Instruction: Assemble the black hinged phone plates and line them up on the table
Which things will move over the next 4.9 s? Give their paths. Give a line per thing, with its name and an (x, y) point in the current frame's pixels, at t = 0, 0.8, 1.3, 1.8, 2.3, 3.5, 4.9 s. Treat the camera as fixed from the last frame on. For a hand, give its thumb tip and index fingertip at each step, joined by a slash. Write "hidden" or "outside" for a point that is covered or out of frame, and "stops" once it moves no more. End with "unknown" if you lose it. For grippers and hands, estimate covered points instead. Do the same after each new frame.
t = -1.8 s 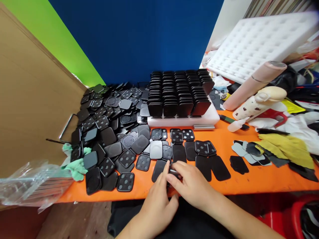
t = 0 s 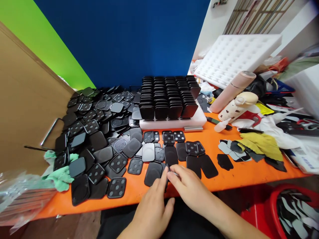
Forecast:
black hinged phone plate: (165, 182) (158, 182) (164, 184) (162, 183) (165, 191) (166, 188) (209, 148)
black hinged phone plate: (193, 159) (193, 159) (193, 159) (193, 159) (193, 159) (193, 159) (196, 168)
black hinged phone plate: (206, 160) (206, 160) (206, 160) (206, 160) (206, 160) (206, 160) (206, 169)
small metal pin tool: (169, 170) (166, 174) hidden hidden hidden (177, 184) hidden
left hand: (169, 199)/(167, 169) (158, 184)/(163, 168) (169, 190)/(175, 187) (157, 194)/(167, 171) (159, 204)/(172, 177) (163, 194)/(170, 179) (227, 214)/(220, 181)
right hand: (168, 172)/(171, 181) (168, 167)/(165, 178) (170, 172)/(171, 186) (168, 175)/(167, 187) (167, 178)/(171, 191) (172, 170)/(176, 186) (212, 144)/(216, 152)

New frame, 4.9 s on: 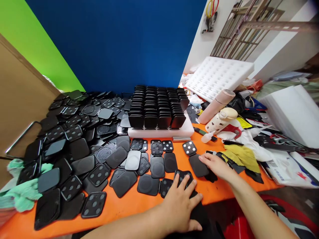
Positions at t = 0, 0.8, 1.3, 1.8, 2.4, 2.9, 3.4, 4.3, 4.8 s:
black hinged phone plate: (195, 160) (182, 160) stops
black hinged phone plate: (182, 181) (180, 186) (183, 198) (158, 191) (158, 189) (157, 189) (158, 187) (153, 187) (154, 194)
black hinged phone plate: (192, 183) (191, 191) (193, 208) (192, 203) (193, 191) stops
small metal pin tool: hidden (202, 168) hidden hidden (169, 185) (162, 183) (163, 193) (157, 194) (161, 191)
left hand: (210, 232)/(205, 195) (201, 238)/(204, 205) (179, 214)/(179, 183) (162, 190)/(158, 170) (162, 198)/(164, 179) (157, 199)/(159, 176) (160, 197)/(162, 176) (156, 197)/(155, 173) (159, 209)/(155, 174)
right hand: (199, 156)/(203, 164) (194, 165)/(195, 170) (193, 209)/(205, 224) (198, 207)/(204, 225) (168, 187)/(165, 187) (162, 186)/(163, 193) (153, 190)/(161, 199) (153, 196)/(157, 204) (157, 185)/(158, 199)

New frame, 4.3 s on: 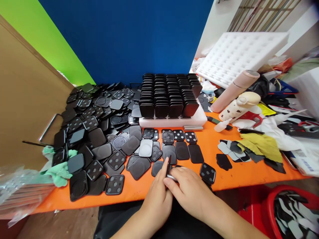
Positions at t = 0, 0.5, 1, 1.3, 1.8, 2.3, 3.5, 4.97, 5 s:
black hinged phone plate: (168, 170) (169, 177) (171, 180) (167, 177) (171, 173) (162, 176) (158, 171) (193, 164) (197, 163)
small metal pin tool: (171, 177) (176, 174) (180, 172) (173, 173) (176, 181) (183, 171) (177, 174) hidden hidden
left hand: (170, 180)/(168, 158) (174, 190)/(168, 160) (169, 190)/(172, 164) (173, 188)/(173, 164) (171, 186)/(171, 160) (169, 173)/(175, 171) (162, 171)/(167, 165) (192, 156)/(191, 150) (194, 156)/(193, 148)
right hand: (167, 178)/(172, 185) (171, 169)/(173, 181) (170, 171)/(179, 182) (173, 171)/(173, 183) (168, 179)/(170, 185) (182, 162)/(177, 175) (178, 163)/(173, 177) (198, 162)/(197, 166) (202, 159)/(200, 163)

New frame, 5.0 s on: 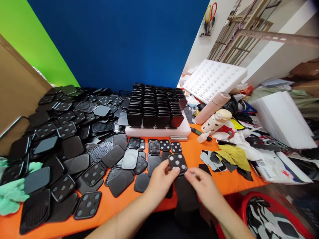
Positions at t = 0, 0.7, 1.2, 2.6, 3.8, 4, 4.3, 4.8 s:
black hinged phone plate: (181, 177) (189, 158) (188, 154) (190, 160) stops
black hinged phone plate: (154, 155) (154, 155) (154, 155) (152, 171) (154, 176) (155, 178) (155, 182) (155, 182)
small metal pin tool: hidden hidden hidden (157, 165) (157, 184) (157, 187) hidden hidden
left hand: (179, 169)/(179, 160) (196, 190)/(193, 170) (143, 164)/(146, 155) (152, 183)/(152, 161) (158, 190)/(152, 166) (160, 190)/(156, 166) (155, 200)/(155, 167) (154, 196)/(153, 168)
right hand: (186, 171)/(185, 175) (195, 150)/(193, 150) (186, 158)/(182, 155) (156, 166)/(154, 170) (151, 188)/(154, 194) (151, 185)/(153, 194) (159, 169)/(159, 181) (158, 169)/(155, 173)

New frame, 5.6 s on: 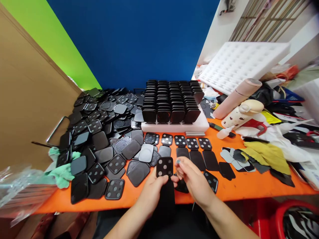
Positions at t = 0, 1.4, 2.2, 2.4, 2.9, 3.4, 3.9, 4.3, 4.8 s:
black hinged phone plate: (165, 181) (171, 185) (176, 190) (176, 190) (163, 180) (176, 188) (165, 173) (165, 175) (161, 174)
small metal pin tool: (178, 163) hidden hidden hidden (175, 183) (171, 173) (168, 165) (167, 164) (178, 162)
left hand: (168, 175)/(173, 166) (159, 199)/(176, 174) (165, 197)/(180, 178) (167, 196)/(182, 178) (166, 171)/(166, 166) (169, 194)/(185, 183) (164, 166)/(165, 158) (164, 163)/(166, 159) (158, 160)/(160, 155)
right hand: (180, 160)/(174, 168) (176, 171)/(173, 183) (176, 176)/(173, 179) (178, 174)/(176, 179) (176, 170)/(170, 189) (177, 173)/(174, 183) (173, 159)/(166, 171) (169, 168)/(169, 162) (178, 157)/(177, 169)

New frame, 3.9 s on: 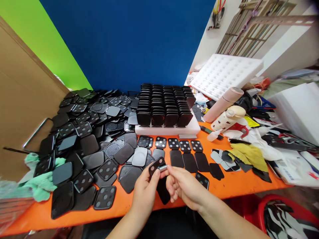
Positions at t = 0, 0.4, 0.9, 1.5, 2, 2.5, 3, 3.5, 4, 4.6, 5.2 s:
black hinged phone plate: (160, 177) (160, 179) (157, 178) (163, 175) (172, 192) (177, 192) (179, 194) (157, 191) (158, 183) stops
small metal pin tool: (163, 168) (162, 167) (173, 165) (169, 171) hidden hidden hidden (197, 161) (198, 137) hidden hidden
left hand: (159, 169)/(159, 162) (159, 166)/(160, 163) (153, 163)/(155, 159) (161, 178)/(163, 166) (164, 203)/(178, 192) (168, 204)/(183, 192) (168, 208)/(185, 197) (161, 168)/(159, 163) (162, 178)/(158, 171) stops
right hand: (168, 162)/(161, 174) (164, 171)/(164, 165) (173, 160)/(172, 172) (168, 171)/(167, 173) (175, 174)/(172, 188) (177, 172)/(177, 187) (180, 175)/(181, 189) (199, 155)/(191, 164) (198, 138)/(196, 140) (199, 134)/(200, 133) (191, 136)/(190, 136)

